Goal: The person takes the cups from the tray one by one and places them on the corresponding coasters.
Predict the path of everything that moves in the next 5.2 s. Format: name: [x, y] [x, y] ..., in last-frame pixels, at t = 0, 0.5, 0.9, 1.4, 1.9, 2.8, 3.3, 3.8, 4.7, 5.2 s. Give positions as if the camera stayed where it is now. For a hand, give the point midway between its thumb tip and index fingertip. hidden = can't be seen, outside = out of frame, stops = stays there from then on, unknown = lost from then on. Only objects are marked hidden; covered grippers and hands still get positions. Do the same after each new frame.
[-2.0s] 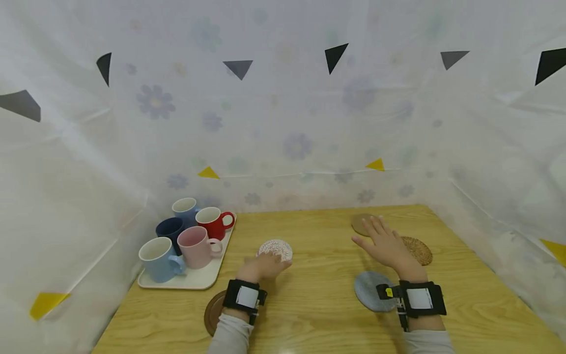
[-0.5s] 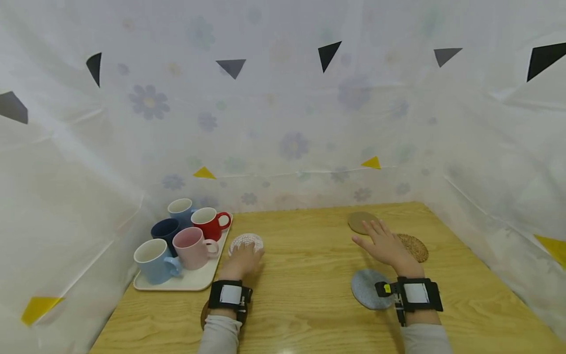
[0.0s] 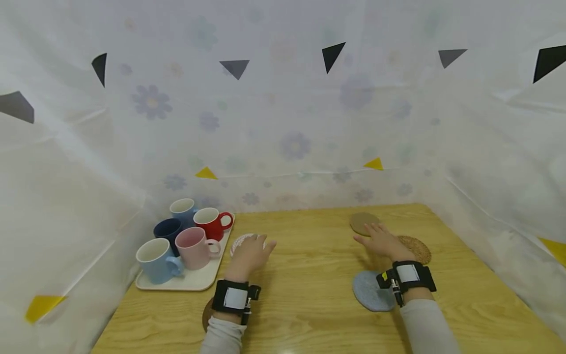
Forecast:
plain tan coaster: [364, 223] [365, 223] [360, 225] [321, 234] [291, 244] stops
woven wicker coaster: [414, 249] [414, 249] [414, 249] [414, 249] [414, 249] [414, 249] [414, 249] [410, 250] [401, 244] [400, 243]
left hand: [274, 240] [287, 244] [287, 245] [278, 244] [271, 245] [272, 247] [273, 246] [273, 247] [277, 249] [277, 257]
right hand: [361, 231] [358, 232] [351, 236] [317, 250] [287, 263] [303, 260] [351, 266] [394, 265] [389, 255] [395, 258]

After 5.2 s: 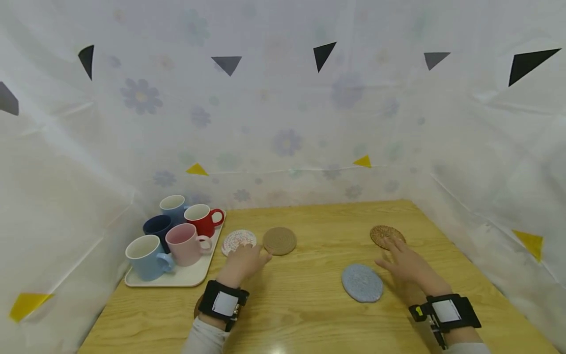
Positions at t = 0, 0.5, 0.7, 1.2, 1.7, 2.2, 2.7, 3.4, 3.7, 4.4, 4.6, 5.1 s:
dark brown wooden coaster: [198, 309] [198, 309] [223, 308] [229, 301] [262, 289] [295, 277] [313, 263] [321, 245] [321, 242] stops
left hand: [269, 252] [244, 284] [233, 301] [235, 315] [270, 301] [303, 288] [320, 274] [330, 251] [331, 246] [335, 241] [329, 245] [303, 261]
right hand: [382, 251] [386, 254] [388, 257] [387, 263] [387, 265] [378, 265] [372, 267] [371, 268] [371, 268] [367, 276] [363, 281] [357, 290]

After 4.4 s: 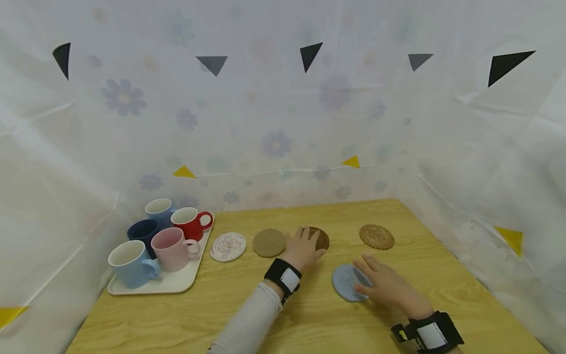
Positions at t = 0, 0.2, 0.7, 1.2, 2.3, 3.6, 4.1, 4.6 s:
light blue coaster: [352, 282] [352, 282] [351, 282] [351, 270] [347, 244] [347, 240] stops
left hand: [325, 241] [319, 245] [293, 262] [268, 268] [258, 279] stops
right hand: [357, 276] [353, 280] [347, 289] [348, 277] [343, 247] [372, 243] [371, 241] [348, 247]

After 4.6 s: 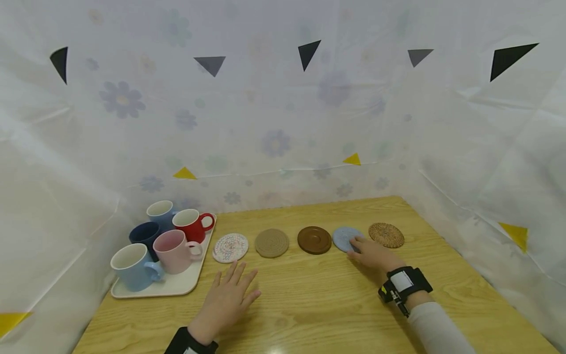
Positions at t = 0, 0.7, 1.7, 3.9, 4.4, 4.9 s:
white rectangular tray: [165, 263] [165, 263] [166, 263] hidden hidden [206, 331]
light blue mug: [134, 267] [134, 267] [133, 266] hidden hidden [144, 332]
pink mug: [172, 252] [172, 252] [172, 251] hidden hidden [180, 351]
navy blue mug: [144, 237] [144, 237] [145, 237] hidden hidden [189, 302]
red mug: [189, 226] [189, 226] [189, 226] hidden hidden [231, 329]
light blue mug: [161, 214] [161, 214] [161, 214] hidden hidden [233, 275]
right hand: [351, 247] [352, 246] [317, 250] [326, 256] [323, 258] [315, 263]

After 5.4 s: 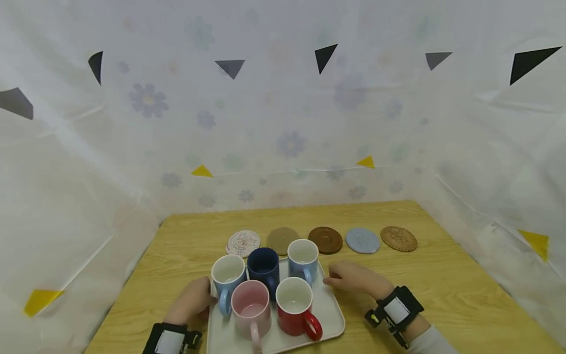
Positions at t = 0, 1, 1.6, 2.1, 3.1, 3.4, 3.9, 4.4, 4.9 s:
white rectangular tray: [274, 305] [320, 296] [327, 295] stops
light blue mug: [230, 279] [279, 261] [285, 259] [285, 259] [261, 230] [246, 226] [244, 232] stops
pink mug: [251, 308] [299, 290] [306, 290] stops
navy blue mug: [264, 267] [311, 255] [317, 255] stops
red mug: [295, 306] [341, 296] [347, 296] stops
light blue mug: [302, 261] [350, 254] [355, 254] stops
left hand: [216, 299] [264, 281] [268, 268] [287, 278] [261, 245] [248, 238] [248, 242] [241, 236] [284, 278]
right hand: [332, 283] [377, 285] [384, 284] stops

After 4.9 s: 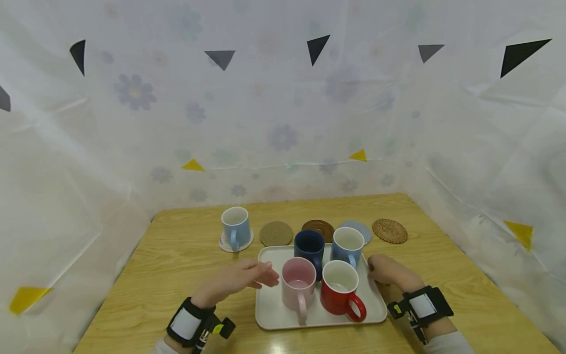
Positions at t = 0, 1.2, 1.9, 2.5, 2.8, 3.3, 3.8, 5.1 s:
pink mug: [299, 283] [291, 279] [269, 216] [276, 223] stops
navy blue mug: [310, 250] [310, 250] [310, 250] [310, 250] [310, 250] [310, 250] [310, 251] [315, 225]
left hand: [276, 272] [288, 291] [274, 227] [280, 233] [280, 234] [284, 233] [319, 263] [322, 238]

